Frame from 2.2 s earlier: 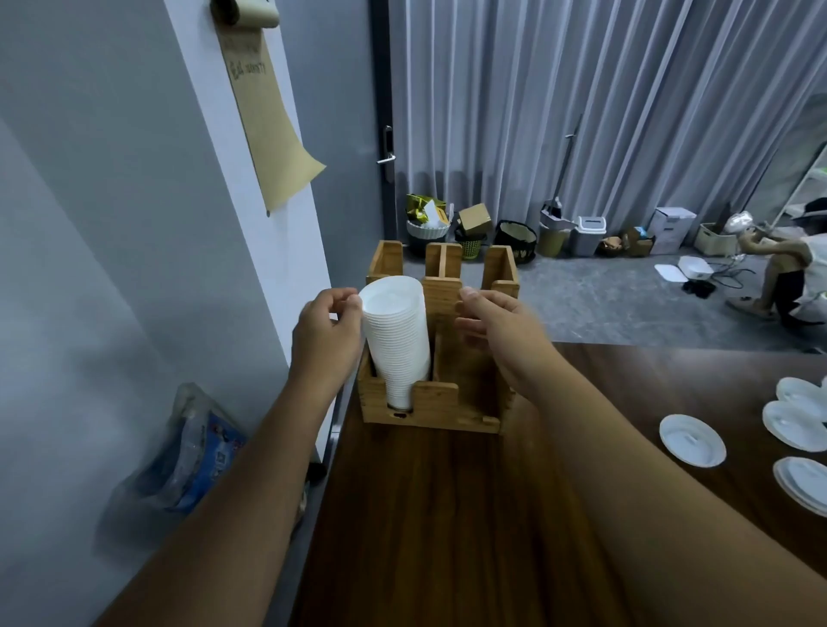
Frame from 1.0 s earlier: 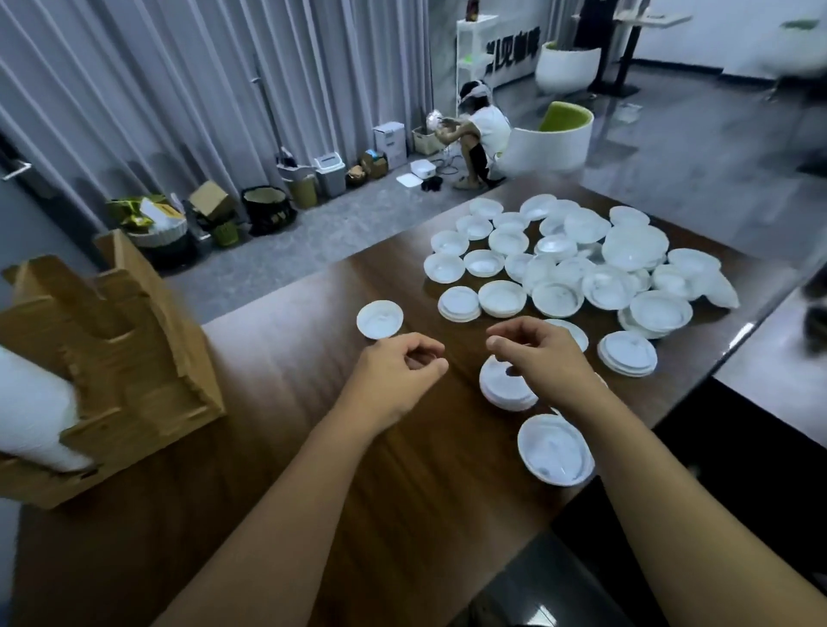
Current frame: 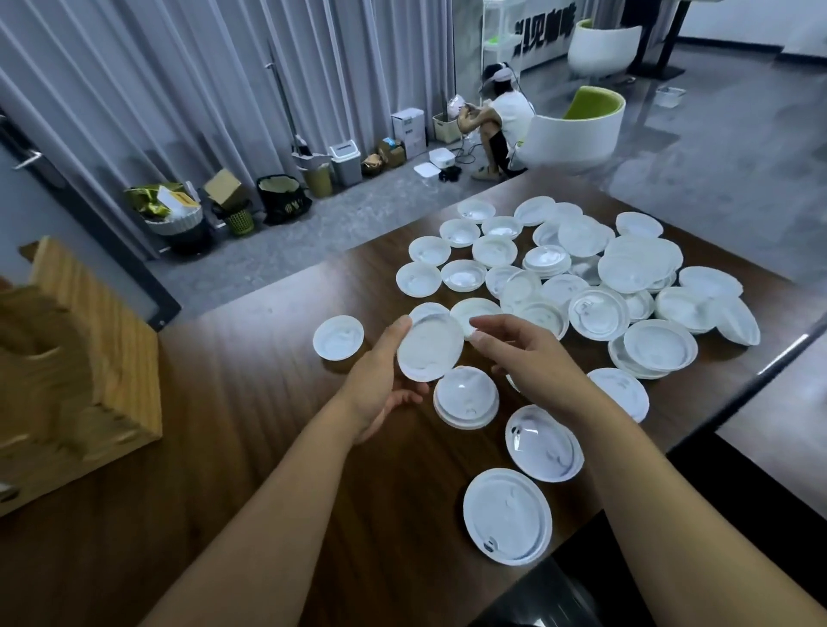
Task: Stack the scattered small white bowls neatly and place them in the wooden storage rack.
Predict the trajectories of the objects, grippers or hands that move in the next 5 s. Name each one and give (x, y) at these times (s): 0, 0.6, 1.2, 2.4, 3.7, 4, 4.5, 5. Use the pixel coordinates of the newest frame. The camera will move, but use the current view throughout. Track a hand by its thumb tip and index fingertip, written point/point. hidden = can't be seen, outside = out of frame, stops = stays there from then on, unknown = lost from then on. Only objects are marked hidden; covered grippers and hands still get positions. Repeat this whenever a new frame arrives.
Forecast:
white plastic lid: (430, 346) (471, 318) (480, 325) hidden hidden hidden hidden hidden
white plastic lid: (465, 396) (467, 395) (394, 346) (450, 335) (513, 310) (510, 314) (481, 313) (469, 330)
white plastic lid: (543, 443) (543, 443) (543, 443) (543, 443) (545, 442) (476, 405) (426, 432) (438, 308)
left hand: (409, 317)/(436, 338) (473, 395)/(454, 369) (407, 358)/(402, 339) (429, 322)/(422, 310) (532, 423)/(510, 405) (458, 406)/(454, 385) (425, 418)/(433, 398) (423, 315)/(405, 320)
right hand: (476, 331)/(470, 321) (498, 305)/(492, 301) (500, 312)/(494, 306) (484, 321)/(468, 316) (539, 309)/(536, 298) (535, 313)/(533, 302) (510, 309)/(506, 297) (493, 310)/(485, 307)

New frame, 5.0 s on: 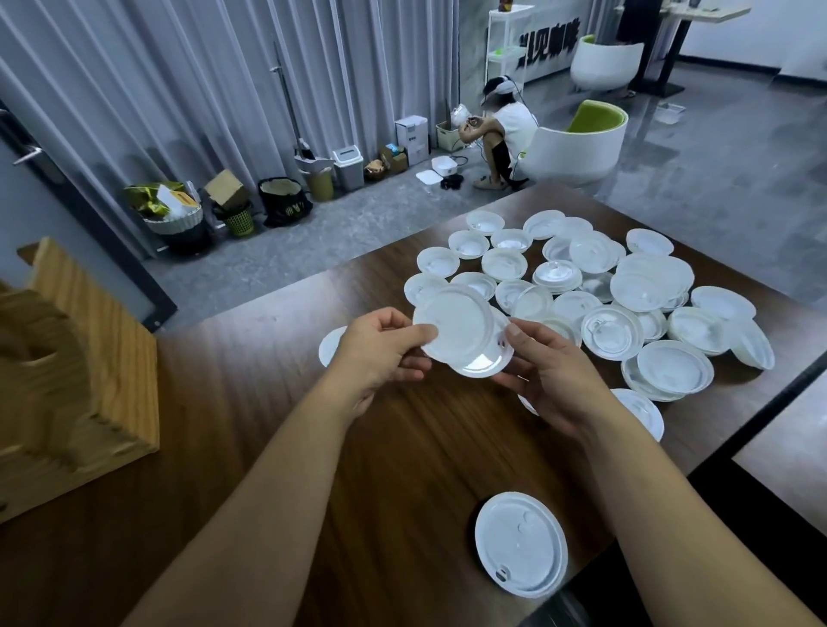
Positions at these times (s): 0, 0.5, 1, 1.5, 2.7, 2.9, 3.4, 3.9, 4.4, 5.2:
white plastic lid: (452, 324) (471, 333) (473, 336) (501, 333) (490, 341) hidden hidden hidden hidden hidden
white plastic lid: (521, 543) (521, 543) (521, 543) (521, 543) (450, 345) (457, 343) (464, 341) (429, 354) (254, 371) outside
left hand: (436, 331)/(417, 335) (454, 340)/(436, 346) (460, 343)/(435, 320) (484, 370)/(465, 361) (431, 341)/(416, 340) (431, 336)/(417, 340) (443, 345)/(423, 340) (406, 344)/(405, 323) (205, 384)/(204, 363) outside
right hand: (508, 328)/(499, 324) (506, 328)/(492, 317) (509, 326)/(494, 325) (535, 325)/(526, 321) (505, 327)/(496, 324) (493, 327)/(480, 326) (497, 324)/(481, 328) (463, 334)/(454, 321) (297, 357)/(284, 341) outside

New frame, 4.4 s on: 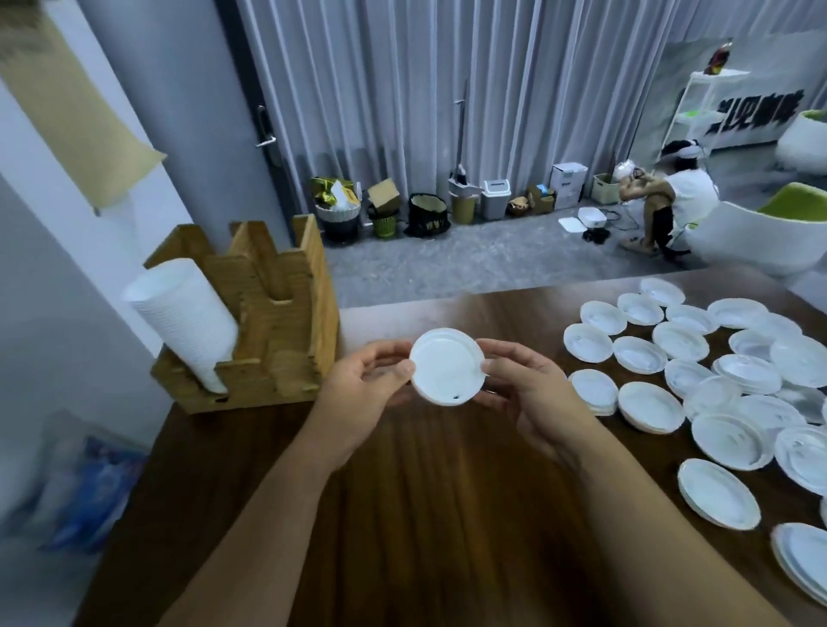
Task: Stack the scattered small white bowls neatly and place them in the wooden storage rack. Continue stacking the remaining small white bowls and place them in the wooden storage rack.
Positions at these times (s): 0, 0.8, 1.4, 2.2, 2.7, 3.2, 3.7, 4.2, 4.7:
white plastic lid: (447, 366) (123, 241) (154, 265) (162, 271) (151, 267) (151, 267) (151, 267) (151, 267) hidden
left hand: (407, 363)/(412, 346) (68, 233)/(83, 226) (111, 263)/(118, 259) (113, 262)/(128, 256) (102, 260)/(126, 257) (117, 267)/(106, 271) (327, 357)/(330, 355) (453, 379)/(450, 385) (488, 376)/(474, 362)
right hand: (479, 366)/(472, 349) (172, 231)/(171, 227) (191, 244)/(192, 244) (201, 261)/(200, 253) (211, 249)/(208, 255) (277, 292)/(268, 305) (400, 349)/(389, 355) (558, 415)/(552, 411) (597, 413)/(591, 411)

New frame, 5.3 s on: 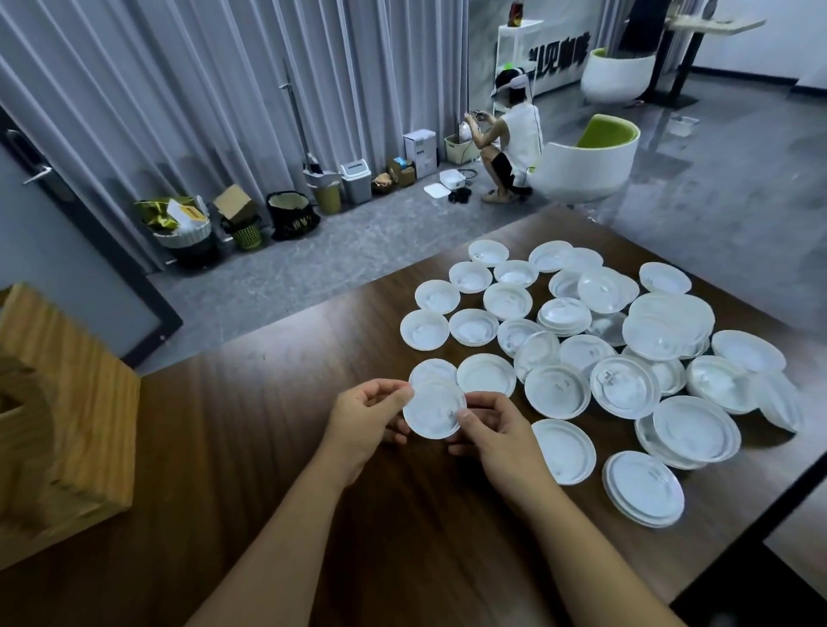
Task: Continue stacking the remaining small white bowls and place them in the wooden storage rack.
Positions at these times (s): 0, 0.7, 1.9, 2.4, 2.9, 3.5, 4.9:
small white bowl: (434, 408) (452, 410) (468, 409) hidden hidden hidden hidden
small white lid: (433, 374) (412, 381) (433, 402) (496, 414) (508, 416) (570, 396) hidden
small white bowl: (486, 375) (486, 375) (486, 375) (486, 375) (486, 375) (476, 390) (512, 381)
left hand: (410, 386)/(409, 389) (408, 407)/(404, 368) (419, 397)/(406, 385) (485, 401)/(471, 398) (500, 406)/(478, 391) (476, 402)/(463, 409) (492, 389)/(475, 379)
right hand: (458, 409)/(462, 399) (477, 401)/(487, 397) (483, 400)/(483, 393) (539, 412)/(536, 399) (540, 414)/(539, 399) (601, 400)/(605, 389) (554, 389)/(551, 375)

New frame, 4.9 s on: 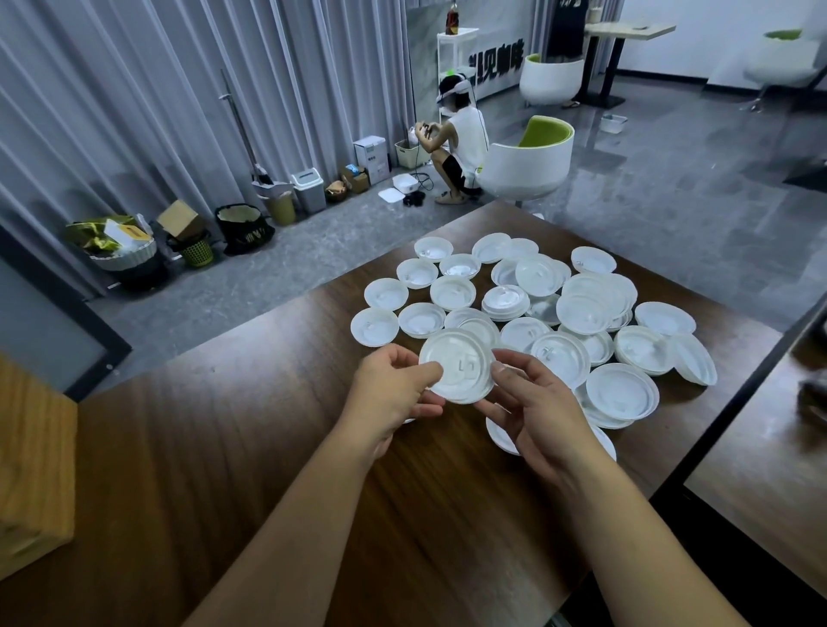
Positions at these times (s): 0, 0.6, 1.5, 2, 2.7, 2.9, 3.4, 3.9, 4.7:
small white bowl: (456, 365) (465, 361) (474, 362) (471, 369) hidden hidden hidden hidden hidden
small white bowl: hidden (405, 413) (403, 406) (423, 359) (463, 374) (474, 371) (479, 356) (476, 372) hidden
small white bowl: hidden hidden (416, 418) (416, 418) (416, 418) (416, 418) (421, 366) (421, 353) (456, 373)
left hand: (436, 374)/(422, 367) (435, 331)/(431, 339) (382, 403)/(382, 392) (403, 343)/(405, 334) (454, 357)/(442, 341) (412, 364)/(405, 363) (407, 356)/(399, 345) (404, 343)/(400, 331) (445, 357)/(432, 341)
right hand: (493, 368)/(490, 355) (496, 358)/(495, 348) (506, 357)/(505, 351) (494, 360)/(493, 352) (488, 365)/(487, 354) (498, 364)/(499, 352) (496, 360)/(499, 349) (495, 373)/(498, 359) (489, 361)/(480, 354)

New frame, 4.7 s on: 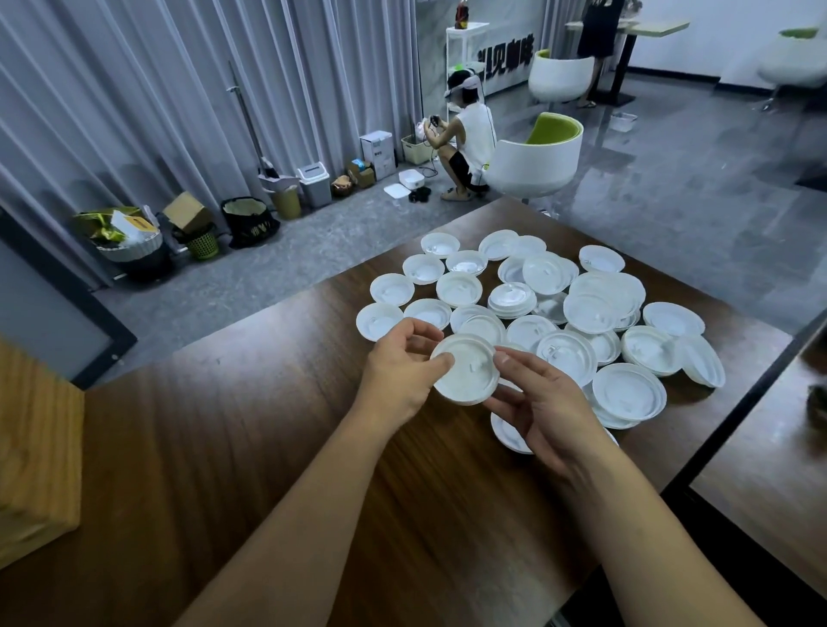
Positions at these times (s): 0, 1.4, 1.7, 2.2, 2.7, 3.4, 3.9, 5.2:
small white bowl: (464, 368) (466, 350) (469, 353) (470, 369) hidden hidden hidden hidden
small white bowl: (380, 322) (385, 326) (373, 374) (398, 369) (469, 380) (512, 383) (570, 374) (528, 384)
small white bowl: (509, 432) (509, 432) (509, 432) (509, 432) (509, 432) (509, 432) (525, 425) (495, 373)
left hand: (451, 353)/(439, 337) (373, 341)/(361, 342) (365, 359)/(371, 350) (379, 376)/(373, 371) (449, 368)/(430, 372) (500, 389)/(473, 355) (503, 405)/(491, 394) (474, 375)/(462, 357)
right hand: (496, 358)/(486, 351) (496, 343)/(495, 340) (496, 347)/(496, 345) (501, 355)/(500, 351) (504, 365)/(497, 359) (543, 370)/(536, 365) (597, 362)/(592, 356) (538, 366)/(536, 363)

